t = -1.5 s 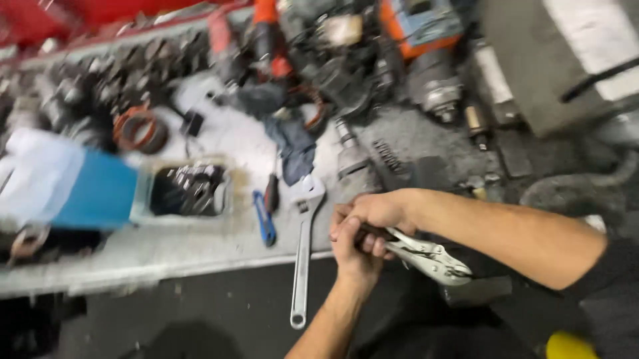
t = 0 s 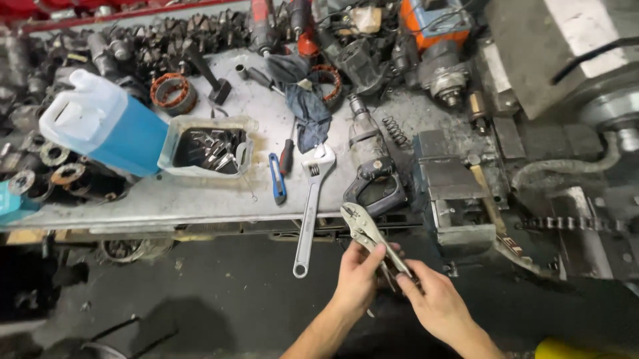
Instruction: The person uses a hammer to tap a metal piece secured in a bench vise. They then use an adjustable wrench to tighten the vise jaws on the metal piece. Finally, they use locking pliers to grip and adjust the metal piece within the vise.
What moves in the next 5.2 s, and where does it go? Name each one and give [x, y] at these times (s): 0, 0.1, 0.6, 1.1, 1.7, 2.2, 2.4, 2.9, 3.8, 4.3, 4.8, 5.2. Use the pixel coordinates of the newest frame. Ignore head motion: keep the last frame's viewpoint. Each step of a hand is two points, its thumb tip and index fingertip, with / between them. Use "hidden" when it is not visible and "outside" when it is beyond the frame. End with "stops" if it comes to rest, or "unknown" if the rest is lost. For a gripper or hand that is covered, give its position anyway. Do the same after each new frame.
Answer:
silver locking pliers: [373, 239] [366, 235] [351, 220] [315, 185] [310, 144] [308, 148] [309, 147] [306, 140] stops
wooden-handled ball-peen hammer: [488, 199] [488, 199] [488, 199] [488, 199] [488, 199] [488, 199] [488, 199] [488, 199] [562, 222] [490, 278] [471, 281] [472, 269]
small dark metal piece: hidden hidden [388, 255] [353, 254] [441, 185] [441, 189] [456, 190] [532, 197] hidden hidden [487, 262] hidden
left hand: [381, 252]/[386, 242] [377, 243]/[378, 236] [352, 226]/[355, 217] [301, 185]/[307, 184] [305, 146]/[309, 149] [305, 144]/[306, 150] [305, 144]/[296, 148] [302, 134]/[294, 128] [373, 217]/[371, 215] [364, 229]/[363, 225] [365, 238]/[363, 235] [370, 239]/[368, 235]
right hand: [404, 278]/[400, 270] [402, 277]/[399, 282] [383, 258]/[382, 254] [340, 252]/[351, 239] [428, 183]/[441, 177] [431, 194]/[437, 187] [443, 201]/[452, 183] [517, 201]/[528, 195] [535, 239]/[539, 226] [512, 277]/[525, 272] [504, 287]/[507, 268] [501, 274]/[505, 257]

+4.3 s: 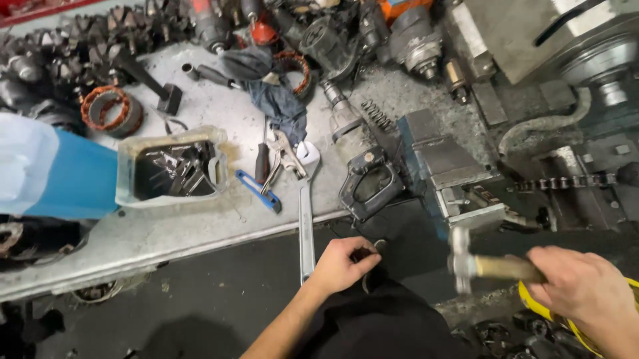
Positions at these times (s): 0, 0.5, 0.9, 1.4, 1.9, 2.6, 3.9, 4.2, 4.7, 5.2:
large adjustable wrench: [306, 211] [306, 211] [306, 211] [306, 211] [306, 211] [294, 215] [479, 316] [493, 303] [481, 318] [470, 325]
wooden-handled ball-peen hammer: [499, 267] [484, 278] [484, 267] [522, 253] [529, 212] [459, 154] [510, 181] stops
gray power drill with black loop handle: [360, 150] [360, 150] [360, 150] [360, 150] [360, 150] [360, 150] [360, 150] [360, 150] [352, 151] [335, 160]
small dark metal piece: hidden [504, 263] hidden hidden hidden hidden hidden hidden [453, 315] [446, 334]
left hand: [375, 260]/[371, 255] [377, 268]/[373, 264] [383, 268]/[378, 262] [383, 269]/[379, 264] [342, 253]/[334, 251] [316, 252]/[309, 257] [473, 260]/[497, 280] [481, 259]/[480, 260] [392, 212]/[366, 201] [355, 226]/[330, 209]
right hand: [530, 273]/[544, 268] [526, 286]/[528, 268] [518, 271]/[520, 255] [505, 275]/[520, 261] [522, 235]/[548, 228] [475, 171]/[496, 153] [472, 292]/[457, 278] [478, 316]/[494, 285] [468, 316]/[471, 301] [461, 327]/[465, 310]

